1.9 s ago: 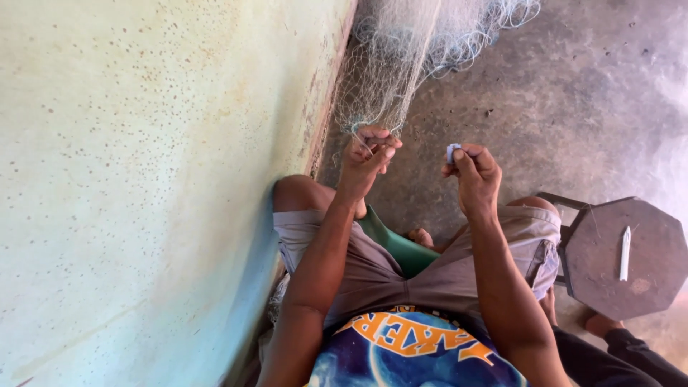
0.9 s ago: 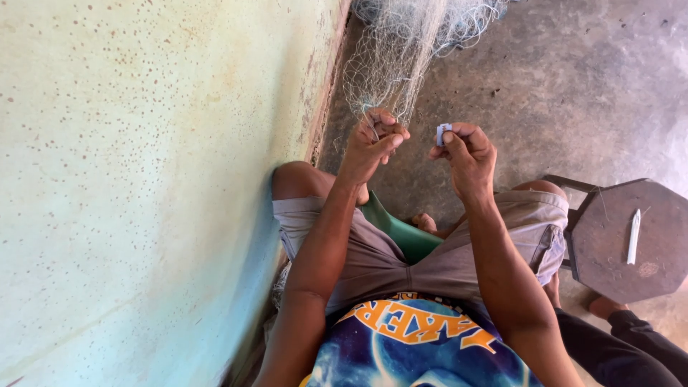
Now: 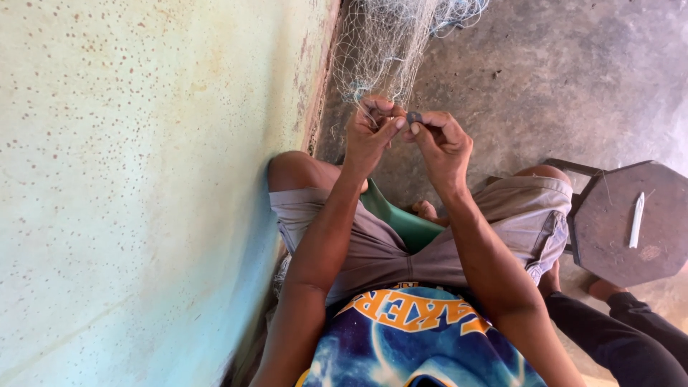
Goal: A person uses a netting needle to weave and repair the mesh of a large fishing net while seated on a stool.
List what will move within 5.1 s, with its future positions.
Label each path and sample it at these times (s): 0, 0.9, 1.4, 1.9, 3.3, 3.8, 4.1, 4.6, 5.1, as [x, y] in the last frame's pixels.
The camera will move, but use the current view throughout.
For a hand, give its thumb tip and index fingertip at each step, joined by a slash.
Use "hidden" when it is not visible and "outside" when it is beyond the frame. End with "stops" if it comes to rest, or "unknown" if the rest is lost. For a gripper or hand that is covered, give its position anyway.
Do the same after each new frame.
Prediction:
small razor blade: [414, 118] [415, 115] [415, 112] [438, 114] hidden [456, 123] [438, 123] [423, 121] [424, 121]
white fishing net with blue cord: [385, 45] [383, 50] [380, 52] [381, 50] [433, 64] [404, 54] [399, 50] [406, 53] [402, 57]
left hand: [402, 121]/[386, 107] [407, 123]/[391, 107] [405, 121]/[390, 108] [388, 122]/[382, 104] [411, 126]/[403, 124] [415, 124]/[407, 121] [409, 121]/[401, 120] [418, 126]/[406, 121] [415, 124]/[404, 120]
right hand: [415, 124]/[418, 121] [413, 117]/[414, 120] [414, 116]/[414, 117] [437, 122]/[438, 124] [498, 148]/[491, 143] [457, 129]/[458, 129] [438, 128]/[439, 124] [425, 128]/[428, 123] [424, 129]/[428, 124]

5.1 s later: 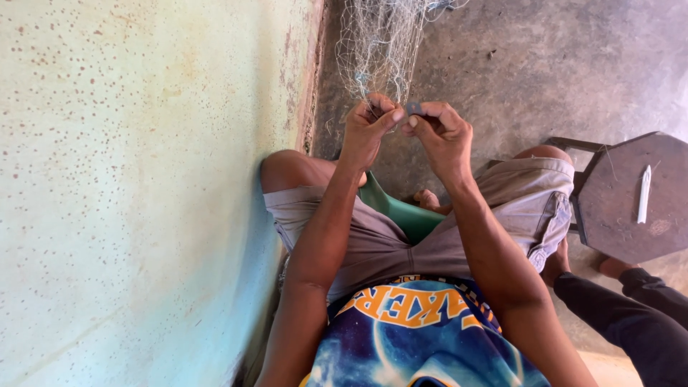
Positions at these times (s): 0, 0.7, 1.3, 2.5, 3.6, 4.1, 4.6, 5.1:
small razor blade: [413, 110] [409, 110] [412, 102] [413, 125] [619, 207] stops
white netting needle: [644, 195] [644, 195] [644, 195] [644, 195] [649, 196] [600, 176] [515, 141] [564, 156]
white fishing net with blue cord: [384, 45] [384, 44] [383, 47] [379, 50] [453, 9] [444, 13] [465, 13] [490, 27]
left hand: [403, 114]/[392, 111] [405, 115]/[394, 111] [401, 115]/[393, 108] [399, 114]/[390, 108] [371, 120]/[364, 113] [371, 145]/[366, 137] [417, 141]/[421, 137] [416, 101]/[418, 103]
right hand: [412, 118]/[416, 113] [409, 119]/[412, 113] [414, 103]/[410, 114] [417, 129]/[415, 133] [665, 213]/[658, 210] [684, 162]/[685, 162] [502, 127]/[499, 123] [562, 154]/[556, 146]

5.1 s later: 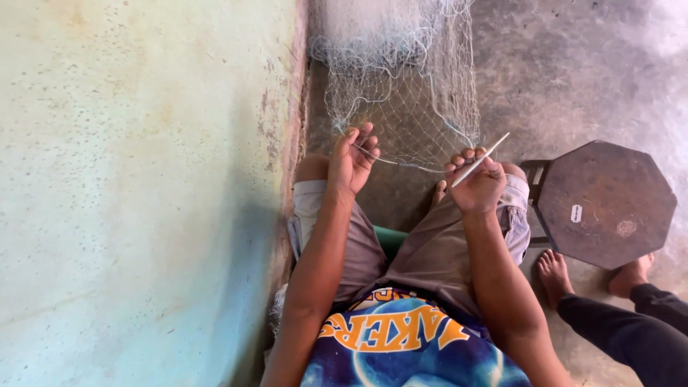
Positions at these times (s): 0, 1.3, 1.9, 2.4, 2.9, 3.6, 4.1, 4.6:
white netting needle: [479, 160] [418, 141] [351, 144] [346, 143] [354, 144] [343, 128] [323, 107] [311, 75]
white fishing net with blue cord: [400, 70] [365, 72] [329, 67] [332, 72] [332, 79] [330, 76] [338, 66] [323, 77]
left hand: [355, 131]/[356, 132] [344, 135]/[340, 144] [325, 140]/[324, 150] [332, 140]/[329, 149] [327, 138]/[327, 148] [334, 141]/[330, 151] [341, 144]/[338, 155] [339, 140]/[337, 137]
right hand: [488, 162]/[481, 156] [427, 149]/[423, 146] [370, 156]/[368, 149] [367, 156]/[365, 153] [372, 165]/[369, 157] [363, 148]/[364, 146] [351, 125]/[357, 115] [346, 90]/[349, 94]

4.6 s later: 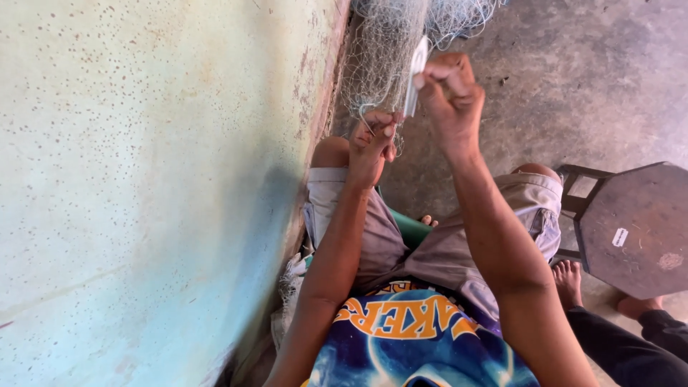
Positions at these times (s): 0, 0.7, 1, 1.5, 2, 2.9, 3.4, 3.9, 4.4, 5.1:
white netting needle: [416, 76] [508, 45] [544, 54] [446, 112] [430, 114] [459, 106] [468, 116] [446, 123] [475, 125] [497, 112]
white fishing net with blue cord: [387, 52] [388, 58] [381, 59] [401, 55] [404, 57] [397, 55] [402, 45] [408, 51] [394, 56] [417, 52]
left hand: [392, 128]/[389, 123] [386, 128]/[391, 122] [385, 128]/[387, 121] [404, 128]/[401, 128] [419, 142]/[415, 126] [400, 123]/[401, 124] [394, 114]/[404, 118] [415, 125]/[416, 127] [395, 116]/[403, 116] [424, 131]/[417, 135]
right hand: [419, 77]/[421, 81] [517, 48]/[521, 48] [557, 54]/[549, 52] [449, 110]/[447, 107] [429, 112]/[433, 107] [465, 102]/[465, 102] [469, 112]/[471, 111] [446, 127]/[449, 124] [478, 119]/[474, 116] [495, 113]/[491, 108]

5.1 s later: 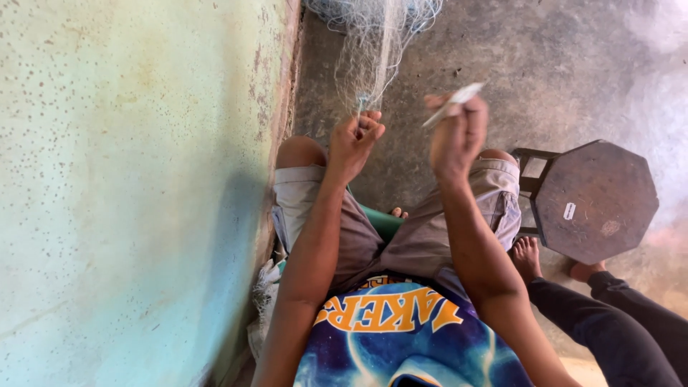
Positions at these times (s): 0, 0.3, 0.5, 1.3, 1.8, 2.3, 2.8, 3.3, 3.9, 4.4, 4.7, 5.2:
white netting needle: [455, 104] [466, 124] [511, 128] [617, 168] [443, 144] [377, 147] [364, 138] [367, 138] [354, 138] [354, 139] [355, 145] [358, 148]
white fishing net with blue cord: [373, 48] [356, 53] [345, 55] [320, 37] [325, 15] [335, 45] [332, 45] [328, 50] [332, 48] [324, 52] stops
left hand: [387, 127]/[381, 132] [371, 115]/[368, 129] [361, 119]/[358, 130] [308, 122]/[304, 121] [296, 130]/[296, 132] [324, 143]/[322, 142] [335, 141]/[330, 143] [327, 131]/[324, 135] [325, 134]/[321, 140] stops
right hand: [454, 106]/[449, 101] [495, 127]/[494, 120] [549, 138]/[547, 131] [653, 157]/[630, 149] [446, 147]/[442, 143] [378, 149]/[374, 139] [361, 144]/[358, 128] [366, 146]/[366, 133] [352, 143]/[351, 131] [352, 148]/[353, 134] [357, 152]/[353, 138] [361, 154]/[357, 140]

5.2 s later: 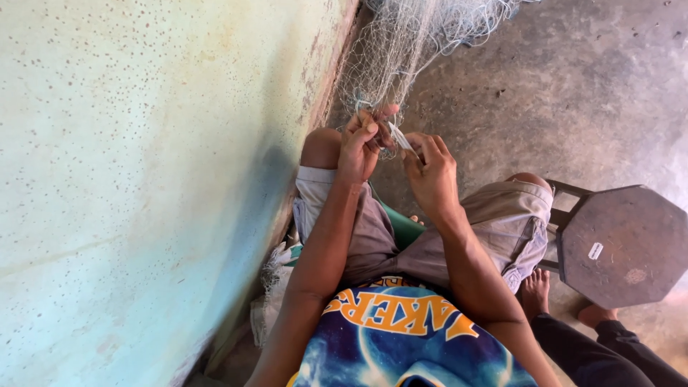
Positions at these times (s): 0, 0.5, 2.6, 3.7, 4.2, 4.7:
white netting needle: [406, 145] [397, 133] hidden [455, 131] [430, 140] [638, 183]
white fishing net with blue cord: [396, 48] [401, 45] [405, 70] [403, 56] stops
left hand: [375, 124]/[370, 132] [377, 125]/[370, 134] [406, 134]/[391, 131] [401, 128]/[394, 126] [404, 130]/[402, 129] [395, 130]/[394, 131]
right hand: [407, 152]/[408, 137] [399, 138]/[399, 133] [668, 137]/[656, 142] [428, 128]/[430, 127] [404, 133]/[408, 129] [625, 197]/[652, 160]

